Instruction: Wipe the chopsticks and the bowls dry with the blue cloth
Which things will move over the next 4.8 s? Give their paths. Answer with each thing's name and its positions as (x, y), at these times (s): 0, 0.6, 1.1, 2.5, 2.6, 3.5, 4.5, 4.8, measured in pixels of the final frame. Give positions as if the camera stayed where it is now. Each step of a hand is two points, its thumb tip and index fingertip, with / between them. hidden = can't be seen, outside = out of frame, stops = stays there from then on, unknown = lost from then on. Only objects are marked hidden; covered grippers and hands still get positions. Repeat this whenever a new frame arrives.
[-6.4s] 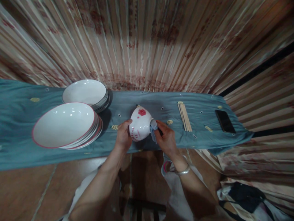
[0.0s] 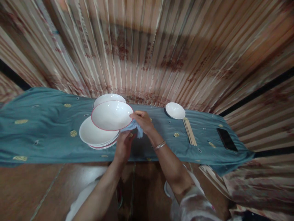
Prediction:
white bowl with red rim: (113, 115) (148, 127) (160, 135) (165, 141) (165, 142) (160, 136) (167, 143) (168, 143)
blue cloth: (133, 127) (164, 144) (164, 139) (161, 134) (161, 133) (167, 139) (165, 133) (165, 134)
right hand: (130, 115)/(136, 120) (164, 129)/(170, 137) (167, 137)/(166, 126) (160, 132)/(158, 128) (162, 131)/(160, 128) (166, 145)/(162, 145) (164, 135)/(161, 128) (167, 132)/(165, 125)

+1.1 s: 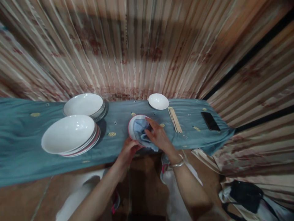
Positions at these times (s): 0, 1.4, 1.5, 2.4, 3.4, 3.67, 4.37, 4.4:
white bowl with red rim: (140, 130) (146, 135) (147, 135) (142, 130) (150, 136) (150, 136) (146, 132) (146, 132)
blue cloth: (144, 133) (142, 128) (143, 128) (151, 132) (146, 127) (148, 127) (154, 127) (154, 127)
left hand: (140, 140)/(141, 136) (144, 140)/(141, 129) (145, 140)/(142, 130) (143, 138)/(133, 126) (147, 139)/(142, 129) (147, 140)/(142, 129) (144, 138)/(136, 126) (144, 138)/(136, 126)
right hand: (147, 130)/(145, 120) (142, 127)/(139, 123) (144, 125)/(142, 122) (151, 139)/(147, 139) (146, 129)/(142, 122) (149, 125)/(147, 119) (153, 133)/(149, 133) (153, 134)/(149, 134)

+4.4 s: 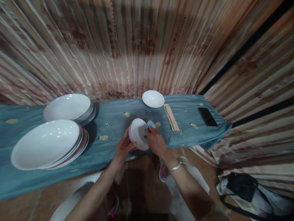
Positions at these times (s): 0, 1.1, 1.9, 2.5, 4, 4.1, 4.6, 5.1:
blue cloth: (149, 127) (141, 133) (147, 153) (149, 151) (138, 129) (138, 129) (141, 138) (141, 133)
left hand: (138, 142)/(129, 128) (132, 136)/(132, 127) (136, 138)/(132, 128) (135, 137)/(132, 127) (136, 138)/(133, 127) stops
right hand: (148, 135)/(144, 135) (136, 124)/(136, 128) (138, 150)/(136, 146) (143, 151)/(139, 148) (137, 127)/(133, 122) (137, 129)/(133, 125) (137, 135)/(135, 134) (140, 128)/(137, 126)

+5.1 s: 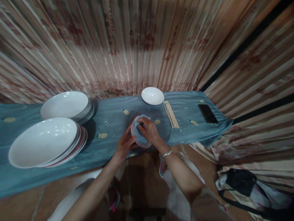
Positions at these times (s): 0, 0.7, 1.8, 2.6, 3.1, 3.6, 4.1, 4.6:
blue cloth: (141, 131) (145, 130) (140, 136) (144, 125) (139, 138) (131, 133) (135, 126) (145, 129)
left hand: (137, 136)/(133, 125) (137, 136)/(132, 126) (136, 135)/(132, 125) (130, 132)/(132, 126) stops
right hand: (139, 125)/(136, 124) (148, 138)/(141, 137) (135, 131)/(133, 127) (144, 133)/(140, 132) (139, 141)/(132, 141) (131, 131)/(124, 124) (137, 120)/(133, 115) (147, 123)/(145, 120)

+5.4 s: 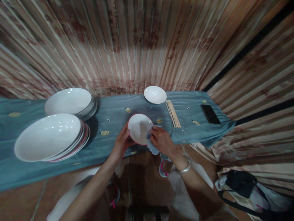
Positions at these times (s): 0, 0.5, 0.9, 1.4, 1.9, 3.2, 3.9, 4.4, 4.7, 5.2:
blue cloth: (153, 142) (141, 151) (134, 139) (135, 129) (145, 125) (138, 134) (144, 135) (148, 147) (149, 146) (157, 133)
left hand: (132, 129)/(131, 122) (131, 129)/(131, 122) (128, 127)/(132, 123) (133, 130)/(131, 122) (133, 130)/(131, 122) (132, 131)/(131, 122) (133, 131)/(131, 122) (132, 130)/(131, 122) (131, 129)/(130, 122) (125, 129)/(122, 122)
right hand: (153, 136)/(148, 134) (138, 142)/(132, 137) (133, 131)/(128, 126) (136, 122)/(134, 118) (146, 127)/(142, 125) (136, 130)/(132, 126) (144, 134)/(141, 132) (143, 142)/(137, 142) (143, 141)/(139, 139) (151, 125)/(145, 125)

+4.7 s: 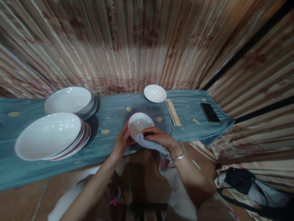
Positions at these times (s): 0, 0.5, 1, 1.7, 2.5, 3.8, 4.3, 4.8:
white bowl with red rim: (141, 127) (135, 126) (135, 126) (131, 122) (134, 125) (133, 124) (136, 124) (135, 125)
blue cloth: (150, 144) (157, 131) (160, 124) (157, 124) (134, 123) (146, 120) (148, 120) (143, 122)
left hand: (132, 128)/(130, 121) (125, 127)/(123, 120) (139, 136)/(140, 128) (138, 132)/(141, 132) (130, 124)/(133, 128) (124, 123)/(126, 127) (130, 125)/(134, 127) (130, 126)/(131, 122)
right hand: (143, 140)/(139, 138) (151, 124)/(145, 124) (159, 117)/(152, 118) (157, 119)/(156, 117) (131, 127)/(130, 115) (146, 113)/(141, 111) (149, 112)/(145, 109) (146, 114)/(142, 108)

